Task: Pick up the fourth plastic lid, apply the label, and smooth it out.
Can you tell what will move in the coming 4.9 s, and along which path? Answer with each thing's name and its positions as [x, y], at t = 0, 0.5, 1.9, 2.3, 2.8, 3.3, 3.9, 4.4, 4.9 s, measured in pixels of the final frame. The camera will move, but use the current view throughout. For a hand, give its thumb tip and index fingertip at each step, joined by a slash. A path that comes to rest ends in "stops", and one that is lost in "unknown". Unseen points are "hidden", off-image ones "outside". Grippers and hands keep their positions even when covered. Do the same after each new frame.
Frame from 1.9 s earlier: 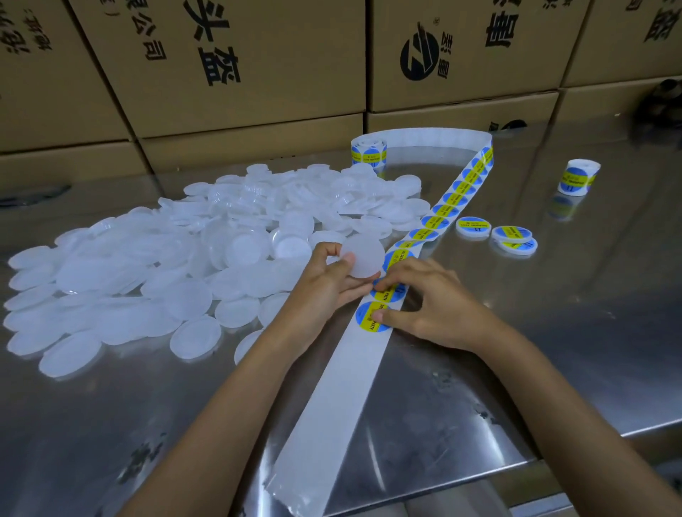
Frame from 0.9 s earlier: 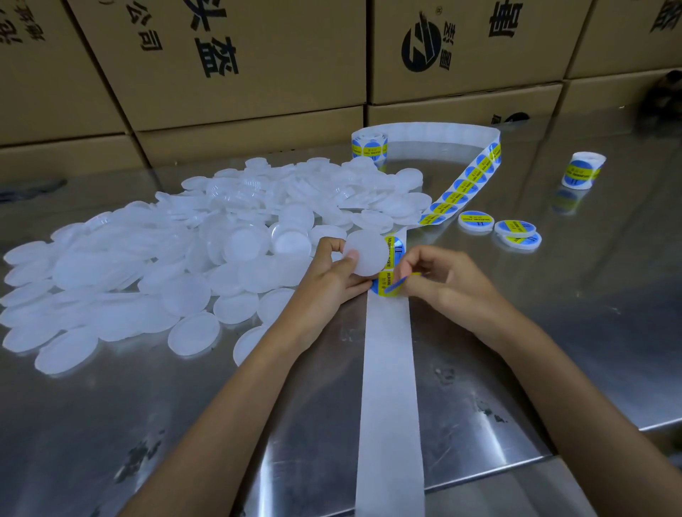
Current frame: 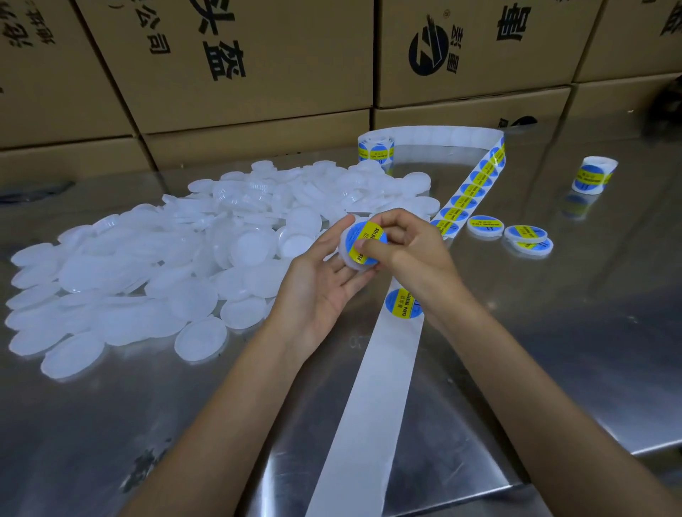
white plastic lid: [361, 245] [364, 248] [375, 252] [373, 259] [364, 250] [362, 248] [366, 254] [367, 244] [368, 264]
round blue and yellow label: [365, 243] [367, 247] [374, 250] [372, 257] [364, 248] [361, 246] [365, 253] [367, 243] [368, 264]
left hand: [347, 234]/[357, 219] [344, 239]/[357, 219] [353, 240]/[373, 224] [367, 248]/[372, 228] [357, 243]/[364, 221] [345, 237]/[357, 220] [368, 249]/[357, 239] [342, 244]/[361, 247] [358, 255]/[373, 272]
right hand: [359, 245]/[365, 230] [362, 248]/[368, 235] [355, 232]/[397, 263] [383, 213]/[398, 270] [377, 225]/[393, 270] [353, 245]/[392, 265] [381, 219]/[390, 264] [356, 241]/[388, 262] [366, 232]/[378, 262]

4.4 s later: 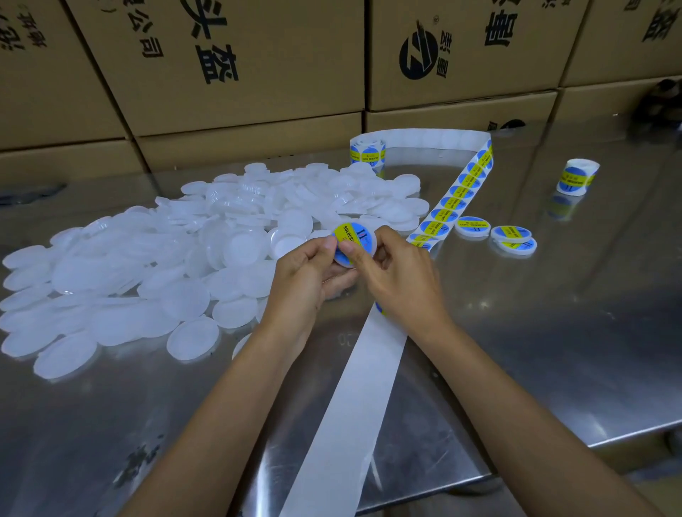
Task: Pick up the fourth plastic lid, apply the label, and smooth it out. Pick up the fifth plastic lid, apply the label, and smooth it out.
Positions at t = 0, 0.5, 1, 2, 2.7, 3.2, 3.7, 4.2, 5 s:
white plastic lid: [354, 244] [355, 263] [371, 241] [480, 240] stops
white plastic lid: hidden hidden hidden [338, 269] [338, 247] [376, 265] [374, 264] [373, 269] [372, 256]
long label backing strip: [386, 322] [386, 322] [386, 322] [386, 322] [407, 315] [402, 321] [400, 316] [397, 312] [397, 318]
round blue and yellow label: [354, 243] [355, 263] [371, 241] [480, 238] stops
round blue and yellow label: [390, 306] [390, 306] [390, 306] [390, 306] [407, 322] [406, 334] [404, 324] [406, 312] [375, 253]
round blue and yellow label: hidden hidden hidden [412, 277] [402, 289] [395, 303] hidden hidden [396, 318]
left hand: [332, 244]/[351, 247] [347, 255]/[362, 271] [348, 260]/[344, 233] [337, 276]/[339, 266] [320, 241]/[328, 243] [359, 258]/[368, 263] [359, 260]/[366, 262] [360, 266]/[363, 270] [355, 258]/[373, 248]
right hand: [345, 241]/[377, 262] [355, 232]/[366, 262] [377, 227]/[389, 272] [467, 240]/[456, 234] [397, 311]/[390, 281] [393, 327]/[390, 302] [394, 319]/[396, 303] [399, 303]/[410, 296] [365, 254]/[382, 243]

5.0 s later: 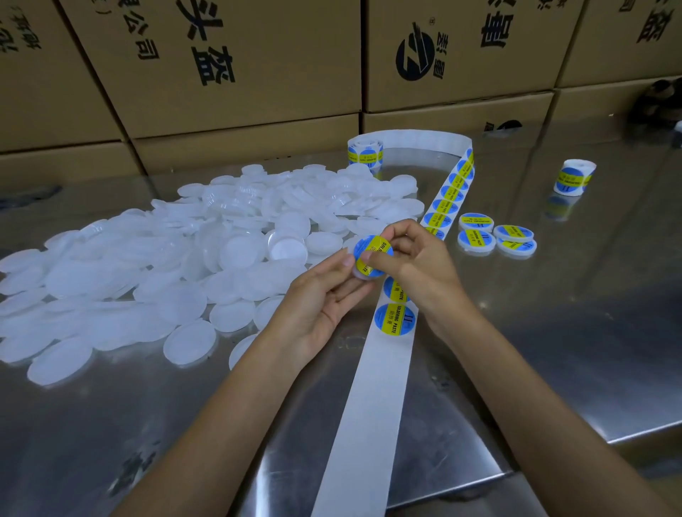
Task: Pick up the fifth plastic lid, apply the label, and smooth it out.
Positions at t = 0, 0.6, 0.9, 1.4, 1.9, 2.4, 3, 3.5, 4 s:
white plastic lid: [370, 258] [370, 260] [368, 255] [375, 256] [367, 273] [365, 269] [369, 266] [364, 259] [439, 227]
round blue and yellow label: [373, 256] [372, 259] [369, 255] [375, 255] [367, 272] [365, 268] [369, 265] [364, 258] [439, 226]
left hand: [353, 260]/[371, 250] [353, 261]/[370, 251] [352, 258]/[369, 248] [352, 260]/[371, 255] [365, 254]/[368, 272] [360, 246]/[374, 268] [387, 289]/[378, 274] [358, 246]/[367, 278] [397, 340]/[406, 303]
right hand: [362, 256]/[380, 244] [363, 256]/[379, 246] [356, 245]/[386, 228] [353, 249]/[388, 271] [377, 229]/[408, 281] [378, 243]/[398, 287] [382, 232]/[402, 281] [371, 243]/[397, 281] [458, 217]/[460, 257]

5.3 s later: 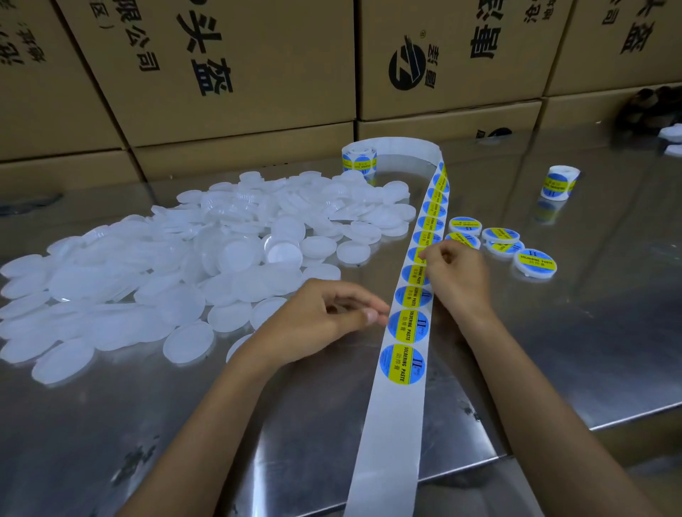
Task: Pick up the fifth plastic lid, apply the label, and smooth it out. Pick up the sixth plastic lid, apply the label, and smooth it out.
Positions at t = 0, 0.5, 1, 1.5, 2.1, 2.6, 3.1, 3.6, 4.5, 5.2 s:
white plastic lid: hidden [325, 279] [346, 339] [333, 364] [333, 364] [333, 364] [333, 364] [333, 364] [339, 324] [339, 323]
long label backing strip: [408, 325] [388, 337] [387, 339] [397, 333] [390, 322] [382, 301] [388, 303] [397, 333] stops
round blue and yellow label: [402, 364] [378, 377] [383, 353] [399, 345] [391, 334] [382, 300] [402, 286] [383, 304] [344, 313] [342, 317]
round blue and yellow label: [408, 325] [388, 337] [388, 320] [396, 317] [388, 307] [381, 290] [374, 272] [397, 330] stops
left hand: [372, 311]/[385, 308] [325, 277]/[325, 268] [342, 351]/[349, 334] [387, 361]/[399, 303] [386, 339]/[385, 292] [357, 276]/[384, 277] [367, 297]/[383, 286] [327, 392]/[343, 327] [344, 345]/[342, 313] [344, 344]/[342, 312]
right hand: [433, 251]/[420, 258] [394, 275]/[389, 287] [383, 317]/[386, 294] [389, 314]/[392, 311] [391, 331]/[390, 317] [383, 300]/[380, 283] [409, 281]/[413, 275] [382, 300]/[384, 292] [340, 323]/[336, 301] [339, 327]/[335, 305]

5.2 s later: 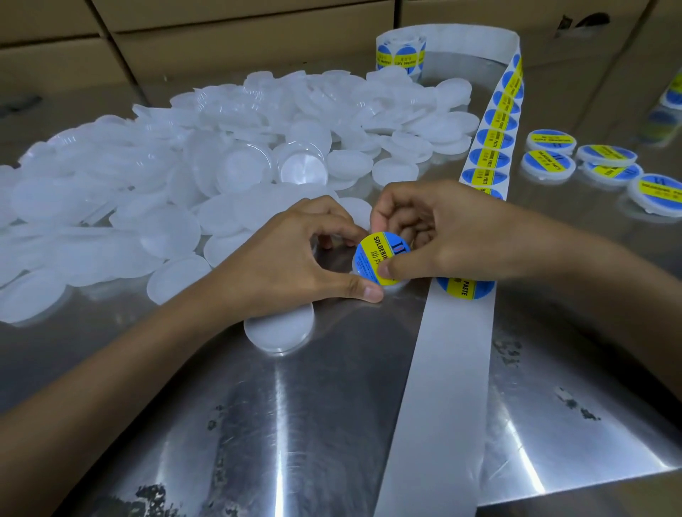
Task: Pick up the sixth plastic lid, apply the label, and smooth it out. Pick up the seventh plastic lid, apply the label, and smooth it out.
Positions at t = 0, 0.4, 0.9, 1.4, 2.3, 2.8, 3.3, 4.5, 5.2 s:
white plastic lid: [382, 267] [381, 265] [396, 219] [376, 213] [422, 177] [537, 112] [626, 155] [605, 160] [605, 160]
long label backing strip: [465, 290] [465, 290] [465, 290] [465, 290] [465, 290] [465, 290] [485, 269] [491, 284] [477, 283]
round blue and yellow label: [380, 258] [381, 262] [397, 217] [376, 211] [423, 177] [537, 110] [626, 152] [605, 156] [605, 156]
round blue and yellow label: [465, 286] [465, 286] [465, 286] [465, 286] [465, 286] [465, 286] [483, 269] [485, 287] [471, 290]
left hand: [389, 297]/[384, 252] [390, 298]/[385, 246] [395, 256]/[394, 183] [362, 174]/[366, 184] [415, 177]/[411, 167] [416, 191]/[425, 173] [488, 261]/[475, 226] [402, 270]/[405, 224] [412, 272]/[432, 217]
right hand: [379, 272]/[374, 242] [377, 268]/[381, 218] [367, 208]/[417, 242] [367, 171]/[404, 246] [421, 154]/[448, 215] [535, 115]/[505, 156] [568, 164]/[564, 146] [467, 279]/[459, 242] [457, 289]/[457, 239]

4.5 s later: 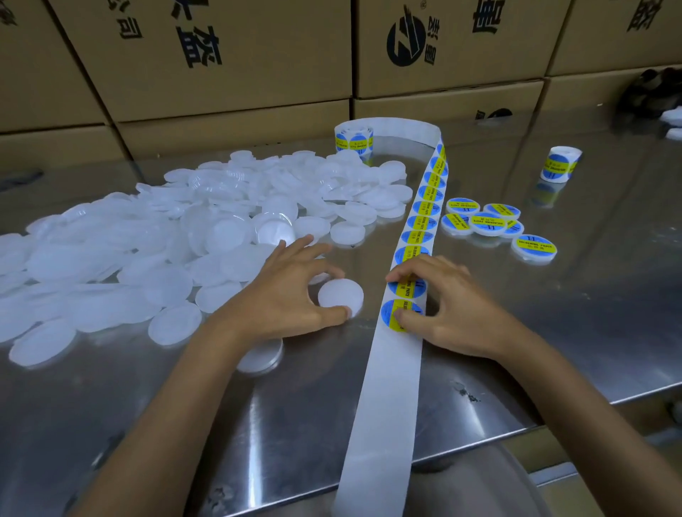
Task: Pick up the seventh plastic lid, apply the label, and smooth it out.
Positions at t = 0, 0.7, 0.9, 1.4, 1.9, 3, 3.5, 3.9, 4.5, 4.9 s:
white plastic lid: [341, 297] [349, 297] [343, 289] [332, 297] [344, 302] [333, 270] [334, 242] [340, 242] [336, 239] [346, 244]
long label backing strip: [403, 311] [392, 311] [390, 309] [389, 311] [390, 308] [393, 301] stops
round blue and yellow label: [402, 314] [392, 317] [391, 316] [390, 316] [391, 309] [382, 239] [342, 239] [343, 240] [336, 238] [347, 242]
left hand: [350, 307]/[352, 272] [358, 308]/[371, 266] [363, 305]/[369, 260] [363, 312]/[355, 269] [395, 322]/[384, 276] [341, 281]/[336, 247] [321, 229]/[338, 212] [329, 227]/[346, 210] [324, 230]/[340, 214] [333, 236]/[359, 217]
right hand: [397, 311]/[389, 284] [389, 318]/[387, 282] [386, 319]/[386, 286] [387, 320]/[386, 295] [392, 313]/[392, 293] [374, 244]/[385, 226] [333, 238]/[343, 225] [332, 240]/[342, 225] [327, 239]/[357, 214] [324, 237]/[360, 261]

